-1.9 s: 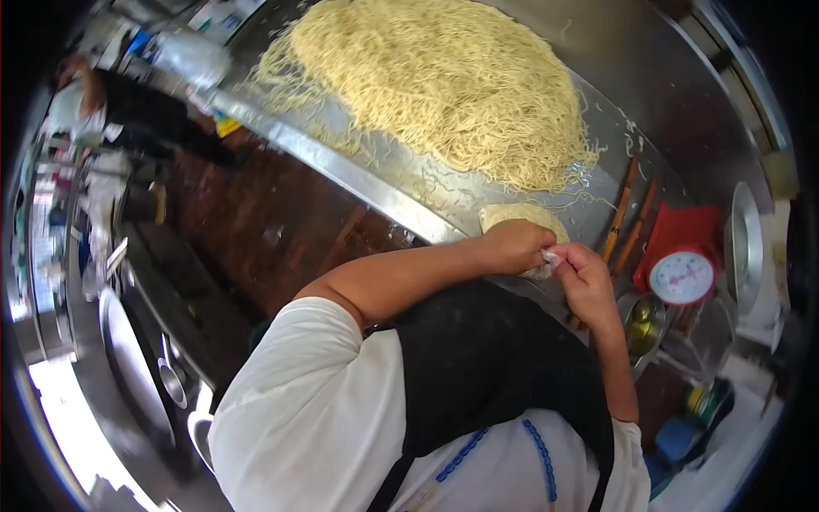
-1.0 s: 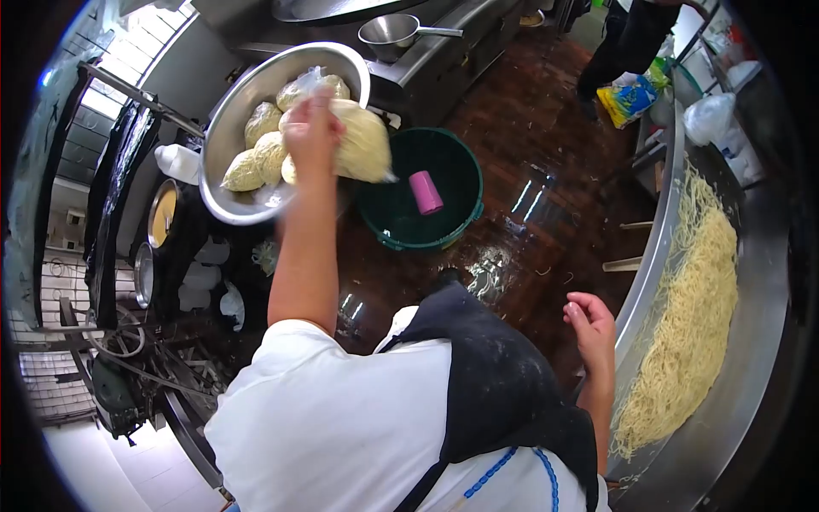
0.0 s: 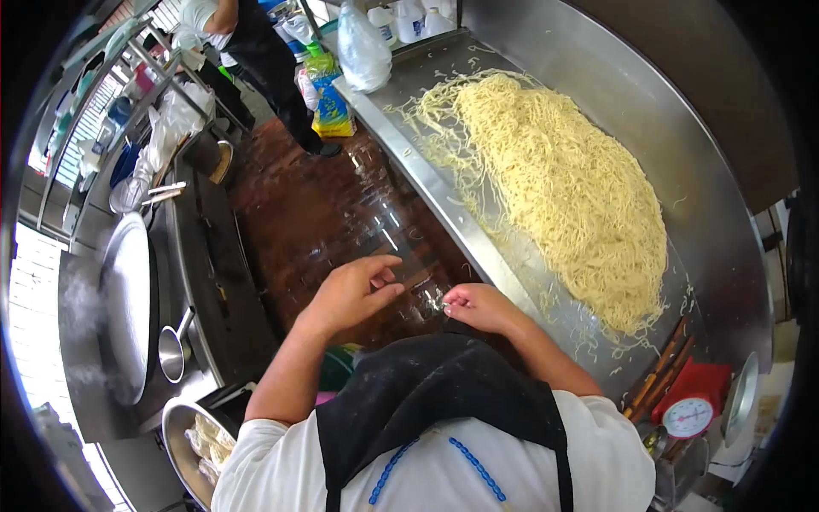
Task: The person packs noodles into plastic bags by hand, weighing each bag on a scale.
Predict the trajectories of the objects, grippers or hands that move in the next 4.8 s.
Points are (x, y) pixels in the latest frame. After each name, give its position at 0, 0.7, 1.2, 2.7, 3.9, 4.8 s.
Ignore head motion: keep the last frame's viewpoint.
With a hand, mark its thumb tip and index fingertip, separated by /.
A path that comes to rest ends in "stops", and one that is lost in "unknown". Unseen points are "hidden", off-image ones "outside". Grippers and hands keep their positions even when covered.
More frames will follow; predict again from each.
clear plastic bag for noodles: hidden hidden hidden (426, 132) (354, 122) (385, 75)
large handful of yellow noodles: hidden hidden hidden hidden (499, 87) (668, 56)
left hand: (397, 292)/(396, 263) (383, 57)/(398, 37) outside (479, 104)/(484, 109) (373, 106)/(370, 102) (408, 46)/(415, 44)
right hand: (448, 311)/(448, 301) (490, 209)/(494, 211) (479, 178)/(483, 179) (437, 107)/(447, 101) (494, 94)/(509, 83) unknown

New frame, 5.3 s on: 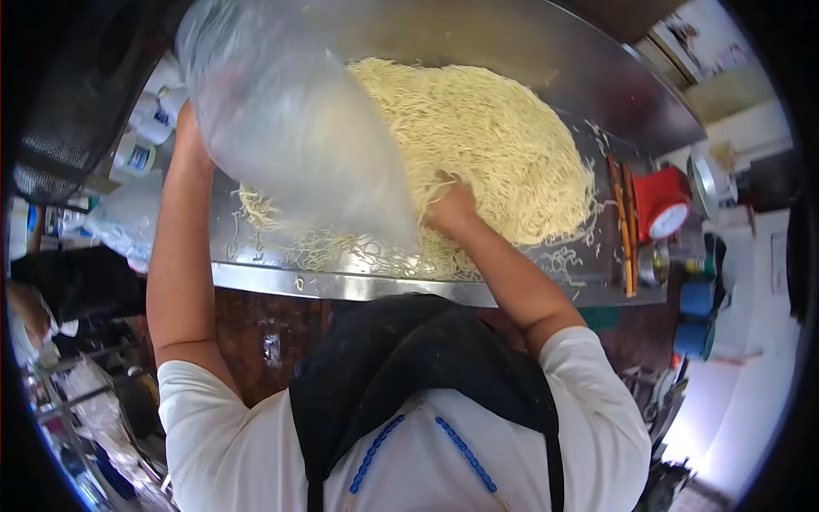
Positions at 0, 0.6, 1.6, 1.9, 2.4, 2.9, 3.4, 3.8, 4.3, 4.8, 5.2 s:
clear plastic bag for noodles: (301, 134) (495, 36) (340, 208) (293, 222) (339, 247) (303, 228) (300, 236) (308, 245) (295, 232) (299, 234) (292, 231)
large handful of yellow noodles: (433, 195) (456, 140) (346, 209) (310, 221) (337, 216) (305, 228) (300, 225) (301, 231) (295, 225) (301, 229) (292, 231)
left hand: (228, 75)/(239, 73) (403, 36)/(411, 36) (310, 154)/(322, 148) (245, 184)/(253, 170) (361, 212)/(359, 194) (272, 248)/(268, 231) (271, 243)/(264, 228) (308, 215)/(311, 209) (252, 241)/(255, 226) (287, 228)/(283, 221) (268, 235)/(258, 232)
right hand: (431, 212)/(436, 187) (500, 121)/(480, 100) (365, 232)/(367, 178) (414, 241)/(409, 224) (316, 185)/(308, 172) (435, 257)/(417, 241) (320, 199)/(315, 187) (286, 193)/(278, 182) (340, 221)/(343, 213) (360, 193)/(385, 216) (437, 140)/(452, 155)

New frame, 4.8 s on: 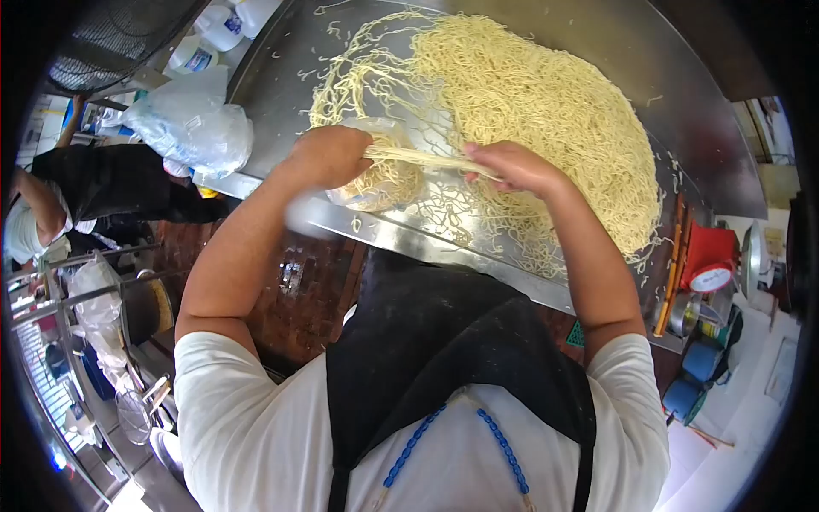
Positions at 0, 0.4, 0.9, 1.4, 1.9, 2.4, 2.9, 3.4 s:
clear plastic bag for noodles: (379, 173) (370, 168) (357, 166) (417, 157) (439, 162) (433, 169) (459, 193) (612, 290)
large handful of yellow noodles: (384, 169) (370, 168) (361, 158) (413, 174) (439, 159) (442, 169) (455, 197) (603, 289)
left hand: (367, 163)/(362, 154) (342, 166)/(329, 159) (315, 155)/(319, 139) (372, 110)/(382, 106) (414, 100)/(422, 101) (410, 117)/(420, 107) (426, 167)/(444, 160) (656, 271)/(662, 271)
right hand: (463, 150)/(479, 181) (545, 121)/(553, 142) (397, 176)/(406, 158) (408, 138)/(435, 147) (422, 119)/(423, 118) (423, 116)/(418, 90) (528, 222)/(524, 197) (666, 324)/(663, 313)

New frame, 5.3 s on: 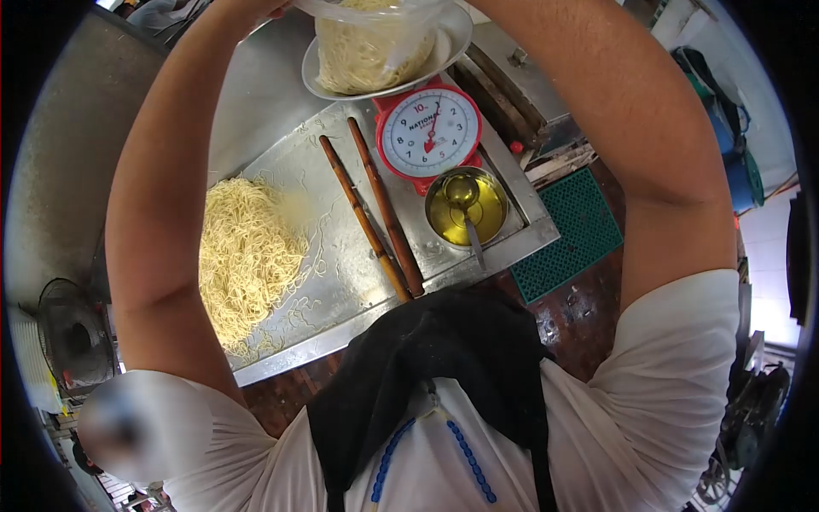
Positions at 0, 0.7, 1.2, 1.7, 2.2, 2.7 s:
clear plastic bag for noodles: hidden (339, 69) (291, 67) stops
large handful of yellow noodles: hidden (338, 73) (287, 90) stops
small clump of yellow noodles: hidden hidden (221, 293) (118, 293) (168, 279) (206, 257)

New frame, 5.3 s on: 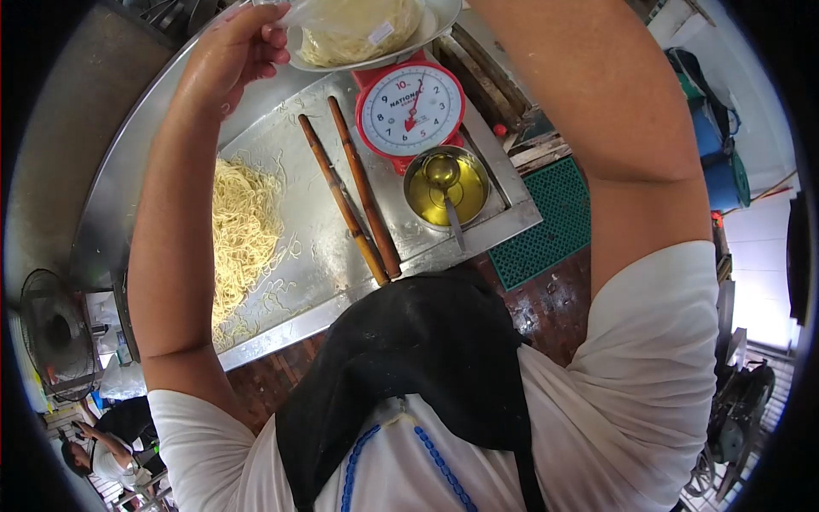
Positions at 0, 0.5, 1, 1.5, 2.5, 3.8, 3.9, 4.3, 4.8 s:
clear plastic bag for noodles: hidden hidden hidden (233, 320) (280, 284) (249, 308) (245, 310) (271, 308) (269, 310)

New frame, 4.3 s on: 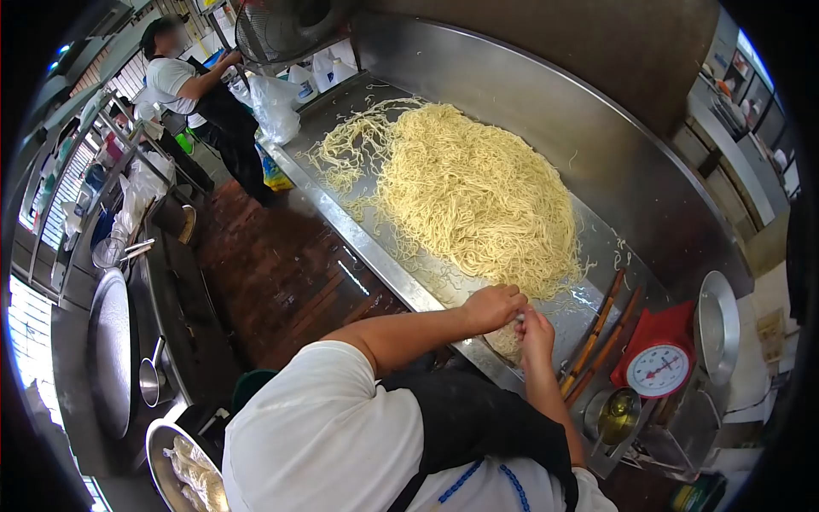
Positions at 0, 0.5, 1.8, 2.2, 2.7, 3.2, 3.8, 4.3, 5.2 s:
clear plastic bag for noodles: (508, 335) (506, 334) (525, 341) (520, 349) (399, 419) (162, 501) hidden hidden hidden
left hand: (517, 314)/(518, 307) (515, 312)/(532, 299) (524, 310)/(517, 308) (529, 323)/(526, 308) (393, 390)/(390, 391) (162, 474)/(148, 465) (227, 303)/(222, 284) (265, 200)/(266, 191) (275, 91)/(277, 69)
right hand: (524, 311)/(519, 322) (525, 306)/(533, 293) (535, 309)/(533, 303) (536, 321)/(534, 317) (463, 347)/(463, 348) (297, 411)/(299, 407) (351, 304)/(353, 305) (342, 227)/(345, 228) (345, 182)/(353, 184)

